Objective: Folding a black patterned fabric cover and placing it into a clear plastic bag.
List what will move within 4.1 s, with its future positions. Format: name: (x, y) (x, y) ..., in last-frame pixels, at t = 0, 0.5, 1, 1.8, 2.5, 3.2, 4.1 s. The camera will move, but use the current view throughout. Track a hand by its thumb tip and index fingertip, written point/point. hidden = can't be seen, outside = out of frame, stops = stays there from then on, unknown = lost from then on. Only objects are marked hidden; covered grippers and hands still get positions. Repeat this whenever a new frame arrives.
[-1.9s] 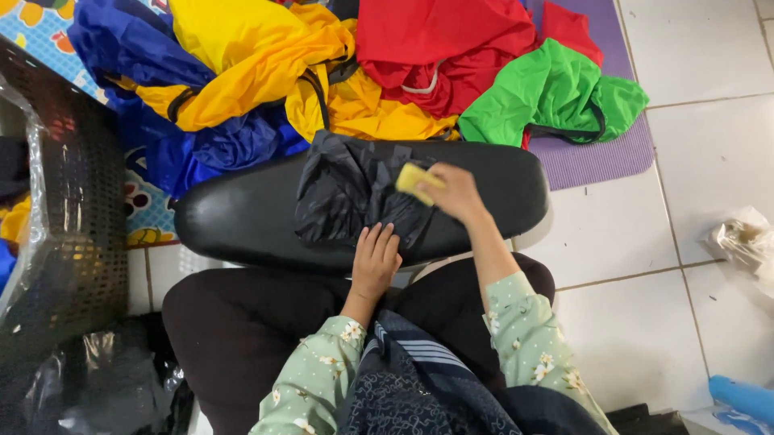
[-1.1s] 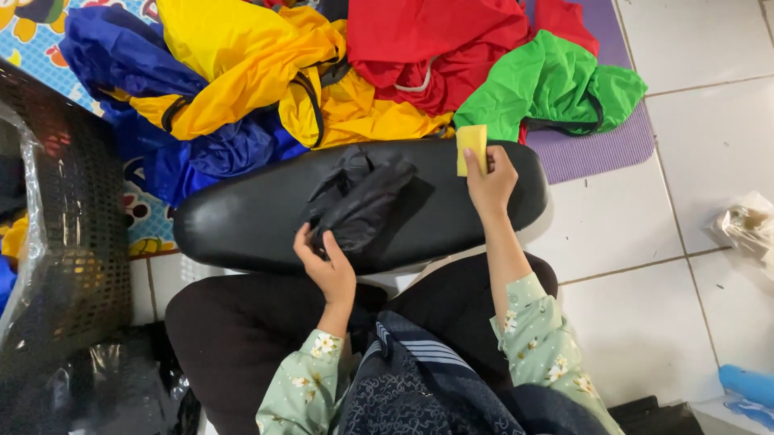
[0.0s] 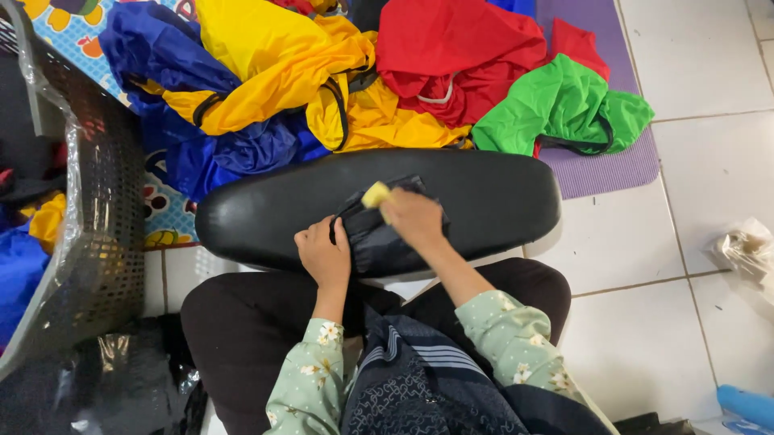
black patterned fabric cover: (387, 230) (385, 216) (370, 212) (396, 199) (392, 214) (394, 216) (380, 216)
yellow sponge: (379, 197) (373, 232) (471, 162) (459, 163) (449, 180) (459, 178) (459, 178)
left hand: (337, 221)/(333, 221) (337, 220)/(331, 220) (352, 241)/(330, 245) (384, 240)/(381, 247) (390, 253)/(395, 256) (398, 279)/(372, 224) (377, 204)/(367, 180)
right hand: (382, 205)/(396, 204) (374, 234)/(389, 232) (468, 161)/(479, 177) (460, 165)/(471, 175) (453, 198)/(460, 168) (408, 248)/(396, 235) (372, 216)/(373, 187)

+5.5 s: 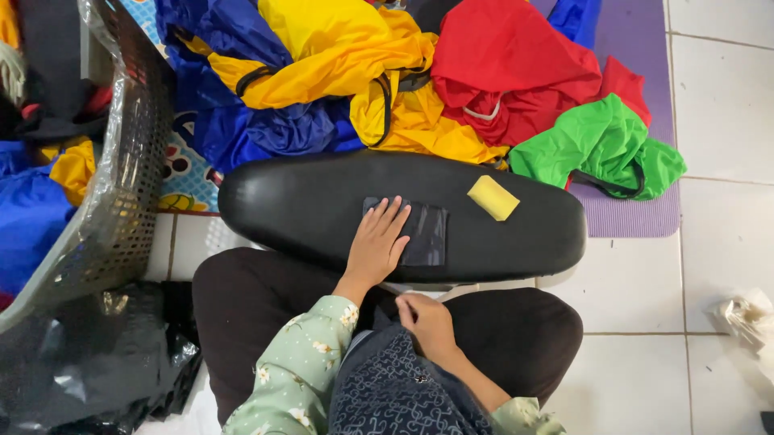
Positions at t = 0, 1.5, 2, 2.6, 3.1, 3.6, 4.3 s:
clear plastic bag: hidden hidden hidden outside (304, 235) (316, 229) (326, 226)
right hand: (404, 300)/(405, 307) (401, 248)/(413, 221) (401, 246)/(413, 220) (401, 247)/(411, 219) (395, 243)/(443, 211) (396, 250)/(453, 208) (411, 243)/(462, 211)

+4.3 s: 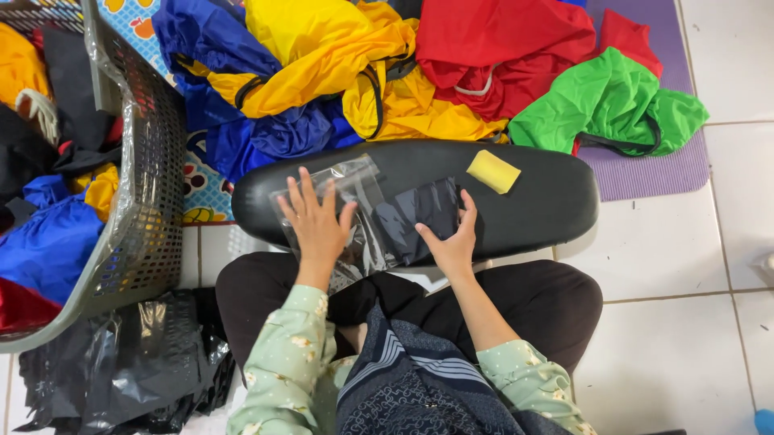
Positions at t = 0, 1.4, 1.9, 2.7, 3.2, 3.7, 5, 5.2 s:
black patterned fabric cover: (420, 220) (471, 210) (472, 208) (459, 201) (480, 196) (498, 208) (446, 268) (456, 257)
clear plastic bag: (339, 220) (347, 175) (344, 162) (347, 159) (353, 159) (357, 156) (376, 196) (397, 182)
left hand: (354, 203)/(330, 182) (383, 228)/(348, 217) (354, 224)/(352, 214) (381, 208)/(379, 201) (392, 198)/(386, 194) (422, 163)/(415, 164) (321, 181)/(381, 193) (409, 168)/(397, 169)
right hand: (422, 226)/(469, 189) (470, 206)/(516, 195) (473, 204)/(516, 193) (466, 196)/(501, 180) (486, 193)/(522, 182) (519, 207)/(538, 187) (444, 265)/(418, 232) (452, 256)/(423, 227)

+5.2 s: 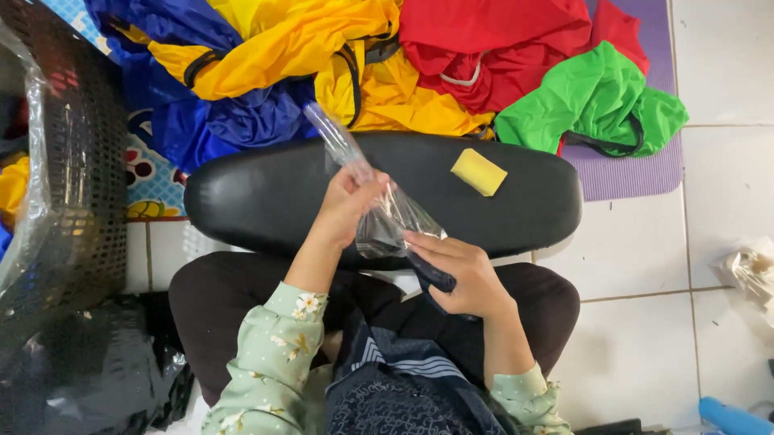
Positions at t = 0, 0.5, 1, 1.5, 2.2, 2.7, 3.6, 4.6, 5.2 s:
black patterned fabric cover: (438, 280) (406, 275) (444, 287) (452, 237) (413, 265) (404, 241) (402, 264) (412, 231) (385, 257)
clear plastic bag: (375, 193) (327, 207) (330, 195) (317, 198) (313, 198) (316, 198) (350, 175) (300, 210) (300, 208)
left hand: (389, 177)/(376, 176) (324, 207)/(290, 197) (358, 224)/(361, 205) (390, 240)/(390, 216) (376, 227)/(378, 202) (378, 222)/(382, 211) (372, 212)/(377, 215) (358, 219)/(357, 217) (381, 242)/(388, 223)
right hand: (433, 278)/(404, 248) (408, 284)/(377, 265) (440, 289)/(414, 278) (466, 232)/(473, 205) (419, 254)/(413, 202) (418, 236)/(430, 203) (411, 250)/(413, 218) (429, 228)/(453, 214) (395, 237)/(395, 230)

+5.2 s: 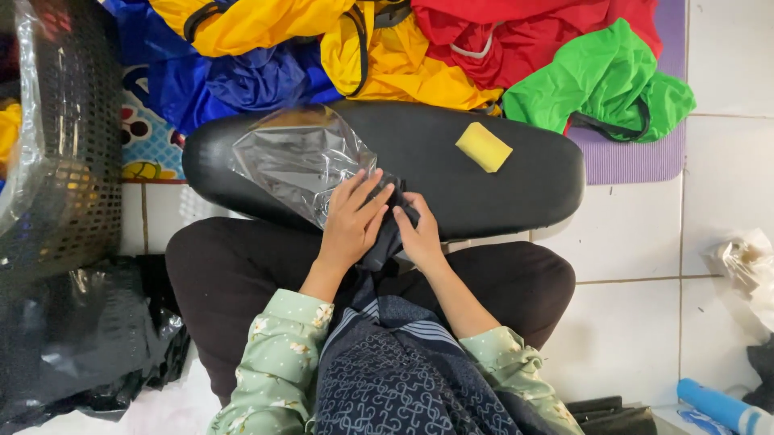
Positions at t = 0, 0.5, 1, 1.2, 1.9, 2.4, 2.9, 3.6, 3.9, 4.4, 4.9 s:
black patterned fabric cover: (387, 224) (375, 233) (365, 236) (361, 246) (402, 207) (392, 191) (379, 180) (369, 178) (351, 144) (344, 135) (345, 132)
clear plastic bag: (305, 167) (280, 174) (273, 182) (274, 179) (374, 154) (371, 145) (365, 143) (368, 172) (368, 168) (366, 163) (362, 163)
left hand: (385, 206)/(394, 187) (357, 221)/(357, 209) (369, 192)/(362, 199) (393, 198)/(384, 204) (350, 231)/(341, 215) (360, 213)/(349, 200) (377, 219)/(362, 209) (379, 243)/(369, 236) (379, 243)/(369, 236) (380, 249)/(347, 227) (382, 229)/(371, 222)
right hand: (399, 204)/(399, 197) (382, 222)/(398, 179) (374, 214)/(374, 198) (368, 221)/(366, 211) (433, 211)/(451, 199) (390, 223)/(374, 197) (405, 203)/(376, 188) (389, 208)/(359, 192) (368, 180)/(362, 134) (366, 157)/(339, 130) (393, 250)/(397, 208)

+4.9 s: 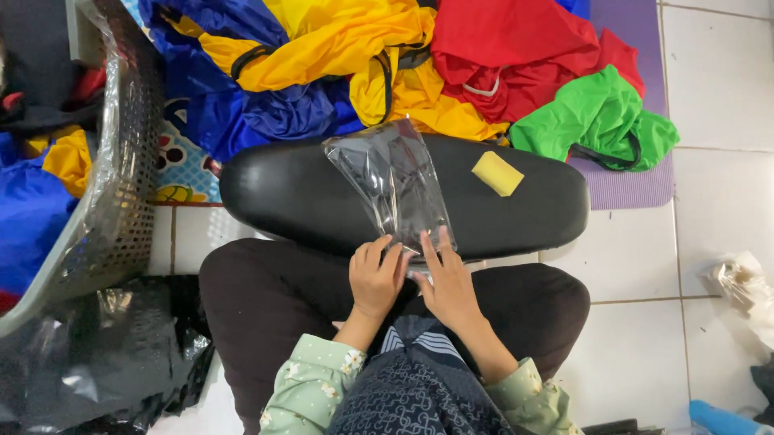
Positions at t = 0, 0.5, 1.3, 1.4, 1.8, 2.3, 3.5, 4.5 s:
black patterned fabric cover: (375, 163) (376, 161) (386, 166) (389, 168) (405, 178) (387, 172) stops
clear plastic bag: (391, 191) (393, 189) (393, 206) (394, 208) (407, 216) (390, 218) (394, 214) (383, 206)
left hand: (409, 252)/(399, 245) (392, 249)/(397, 251) (354, 271)/(361, 268) (359, 281)/(363, 278) (378, 193)/(374, 163) (396, 187)/(389, 147) (341, 230)/(372, 211) (351, 218)/(356, 208)
right hand: (417, 272)/(422, 233) (434, 249)/(440, 223) (448, 280)/(448, 278) (449, 283)/(449, 283) (470, 191)/(464, 163) (387, 171)/(390, 141) (396, 202)/(400, 161) (421, 224)/(411, 221)

